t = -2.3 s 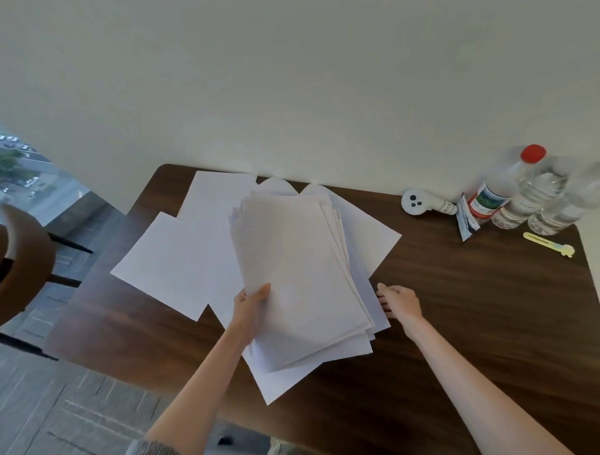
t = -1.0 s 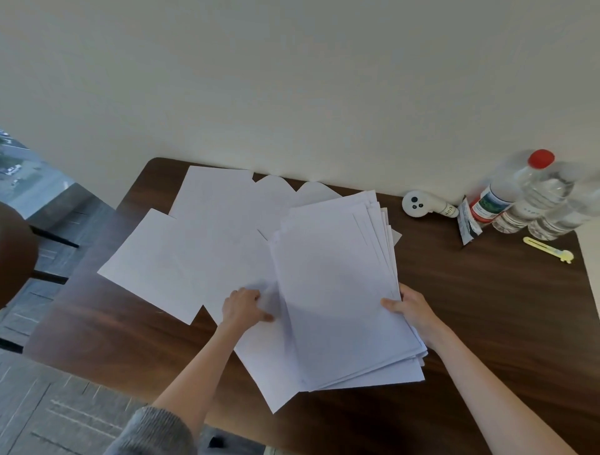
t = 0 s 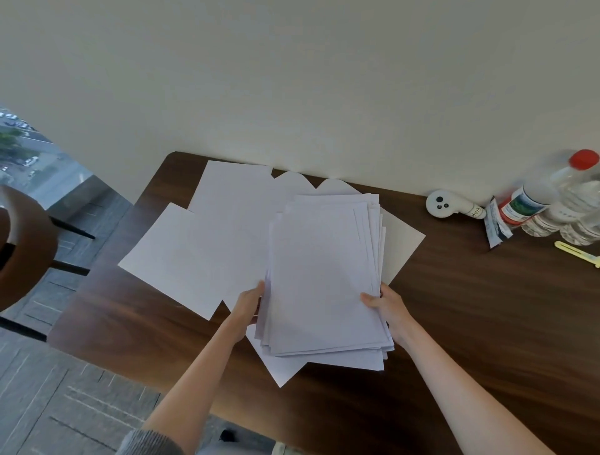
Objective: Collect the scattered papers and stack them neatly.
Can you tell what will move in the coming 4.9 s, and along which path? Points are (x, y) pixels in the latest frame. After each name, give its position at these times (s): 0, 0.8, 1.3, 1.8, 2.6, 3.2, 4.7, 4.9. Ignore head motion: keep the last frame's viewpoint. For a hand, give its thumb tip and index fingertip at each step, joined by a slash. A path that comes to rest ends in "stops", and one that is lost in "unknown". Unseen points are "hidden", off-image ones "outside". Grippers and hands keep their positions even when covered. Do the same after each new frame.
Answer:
stack of white papers: (323, 277) (315, 270) (283, 251) (286, 256) (352, 263) (355, 269) (338, 289) (334, 296)
white paper sheet: (396, 239) (396, 239) (370, 248) (367, 262) (402, 285) hidden hidden hidden
white paper sheet: (279, 366) (279, 366) (279, 366) (279, 366) (279, 366) (279, 366) (270, 304) (273, 306)
left hand: (262, 281)/(272, 292) (280, 278)/(282, 267) (249, 265)/(251, 257) (255, 271)/(256, 263) (321, 274)/(318, 267) (314, 279)/(309, 277) (264, 297)/(272, 296) (268, 291)/(278, 294)
right hand: (359, 294)/(360, 283) (345, 283)/(348, 278) (380, 277)/(375, 271) (385, 283)/(414, 273) (409, 286)/(407, 284) (386, 276)/(384, 261) (376, 300)/(373, 284) (370, 303)/(366, 290)

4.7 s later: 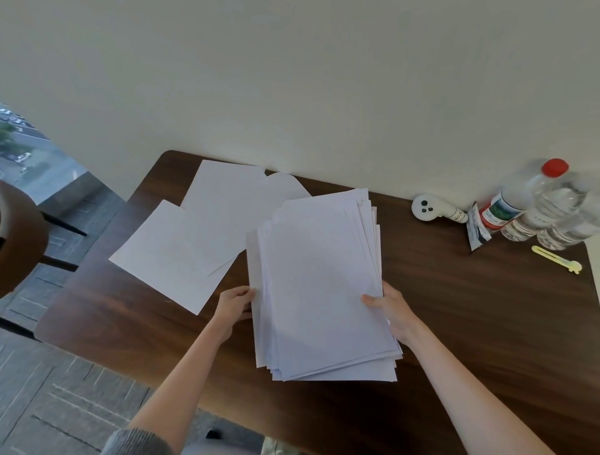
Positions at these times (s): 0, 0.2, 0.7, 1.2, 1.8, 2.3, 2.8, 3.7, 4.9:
stack of white papers: (323, 286) (320, 293) (313, 293) (290, 273) (218, 235) (206, 229) (232, 234) (265, 246) (272, 253)
white paper sheet: (283, 192) (283, 192) (283, 192) (283, 192) (291, 224) (278, 226) (283, 232) hidden hidden
white paper sheet: (223, 235) (223, 235) (223, 235) (223, 235) hidden hidden hidden (228, 203) (196, 176)
left hand: (252, 292)/(260, 292) (256, 287)/(266, 291) (279, 281)/(280, 282) (263, 273)/(264, 267) (191, 229)/(198, 227) (181, 222)/(190, 219) (206, 227)/(214, 226) (215, 218)/(215, 214) (149, 132)/(148, 138)
right hand: (360, 297)/(357, 282) (355, 301)/(351, 287) (347, 300)/(343, 284) (325, 285)/(324, 270) (302, 261)/(304, 249) (288, 264)/(320, 256) (304, 270)/(302, 276) (290, 256)/(294, 252) (298, 266)/(300, 262)

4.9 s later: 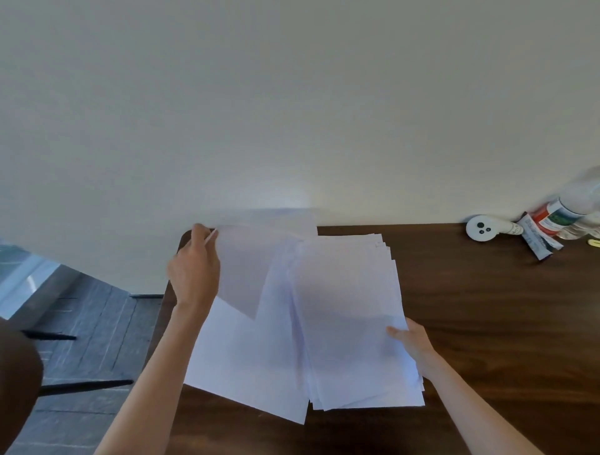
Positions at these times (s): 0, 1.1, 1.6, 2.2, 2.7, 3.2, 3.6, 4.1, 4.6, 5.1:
stack of white papers: (352, 321) (350, 319) (355, 316) (364, 314) (366, 300) (367, 304) (365, 308) (364, 317) (369, 328) (376, 347)
white paper sheet: (251, 263) (297, 312) hidden hidden hidden hidden hidden hidden hidden hidden
white paper sheet: (248, 355) (248, 355) (249, 354) (251, 354) (270, 306) (276, 289) (284, 291) (290, 306) (301, 308) (383, 373)
white paper sheet: (261, 262) (261, 262) (261, 262) (261, 262) (261, 262) (269, 279) (275, 292) (280, 298) (292, 299) (369, 341)
left hand: (206, 235)/(204, 242) (299, 344)/(304, 359) (254, 374)/(222, 392) (229, 379)/(224, 380) (240, 298)/(242, 303) (263, 288)/(232, 284) (259, 278)/(255, 283) (262, 275)/(260, 282) (262, 290)/(254, 286) (340, 328)/(333, 315)
right hand: (389, 329)/(385, 322) (388, 339)/(386, 324) (396, 341)/(398, 322) (402, 337)/(404, 320) (403, 329)/(404, 311) (400, 328)/(402, 314) (400, 327)/(400, 315) (400, 326)/(397, 317) (407, 339)/(409, 330) (425, 354)/(419, 345)

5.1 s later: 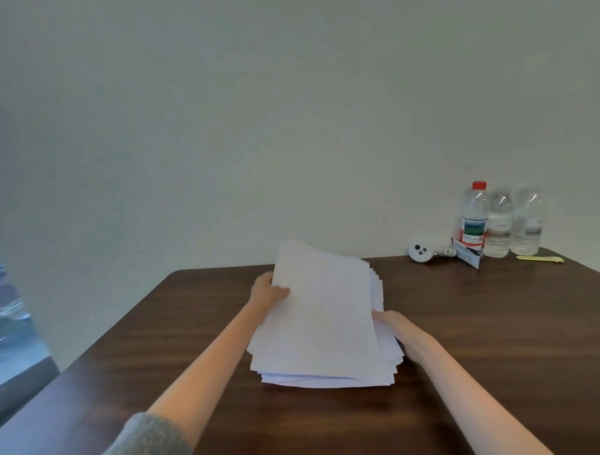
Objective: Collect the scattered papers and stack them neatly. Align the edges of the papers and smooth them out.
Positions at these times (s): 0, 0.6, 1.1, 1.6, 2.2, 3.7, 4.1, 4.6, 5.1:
stack of white papers: (323, 319) (333, 315) (335, 218) (348, 249) (359, 248) stops
left hand: (286, 293)/(282, 286) (296, 309)/(262, 295) (286, 222)/(286, 211) (293, 209)/(282, 195) (318, 186)/(315, 182) (308, 283)/(305, 285) (310, 267)/(297, 249) (325, 205)/(315, 193) (290, 243)/(304, 254)
right hand: (368, 312)/(369, 322) (376, 322)/(372, 309) (382, 245)/(388, 224) (384, 227)/(383, 215) (383, 222)/(383, 209) (393, 221)/(390, 218) (390, 217)/(392, 217) (383, 208)/(390, 197) (397, 220)/(394, 220)

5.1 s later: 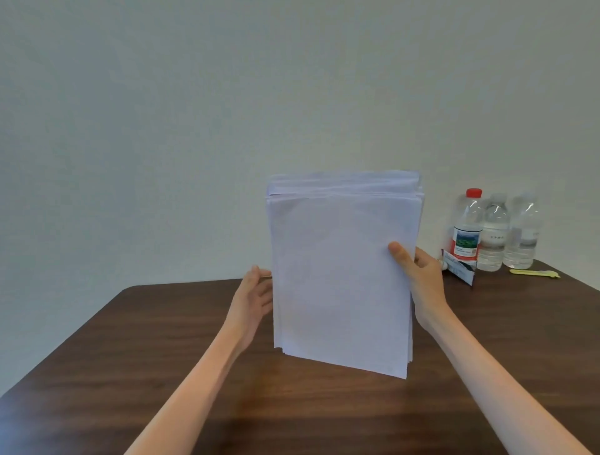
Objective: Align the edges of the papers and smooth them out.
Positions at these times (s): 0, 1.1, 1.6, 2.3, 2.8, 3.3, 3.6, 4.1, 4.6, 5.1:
stack of white papers: (344, 272) (344, 272) (338, 270) (332, 267) (332, 276) (332, 280) (330, 277) (329, 281) stops
left hand: (259, 266)/(277, 278) (278, 297)/(283, 303) (310, 293)/(307, 275) (301, 299)/(300, 283) (307, 232)/(303, 208) (292, 212)/(281, 195) (288, 223)/(248, 173) (286, 228)/(271, 184) (284, 224)/(282, 188) (299, 255)/(301, 236)
right hand: (391, 244)/(386, 241) (374, 257)/(376, 247) (372, 245)/(375, 241) (366, 237)/(377, 223) (353, 225)/(355, 205) (370, 208)/(378, 186) (368, 216)/(405, 167) (368, 223)/(389, 176) (371, 224)/(383, 185) (362, 238)/(367, 217)

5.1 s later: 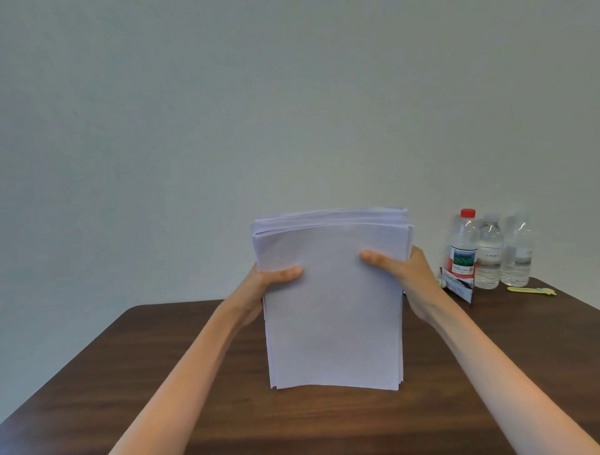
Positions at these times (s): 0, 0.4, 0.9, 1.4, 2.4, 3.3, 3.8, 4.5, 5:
stack of white papers: (333, 300) (330, 303) (332, 305) (332, 306) (345, 287) (327, 309) (338, 320) (338, 321) (343, 291)
left hand: (304, 274)/(305, 256) (301, 271)/(308, 257) (300, 271)/(310, 254) (293, 273)/(303, 261) (297, 240)/(304, 212) (270, 293)/(269, 291) (286, 326)/(284, 310) (285, 318)/(279, 302) (318, 262)/(311, 260)
right hand: (363, 257)/(367, 238) (343, 231)/(346, 188) (322, 240)/(311, 200) (365, 241)/(395, 186) (362, 258)/(396, 254) (397, 300)/(382, 290) (391, 314)/(385, 296) (389, 321)/(385, 302) (383, 272)/(398, 279)

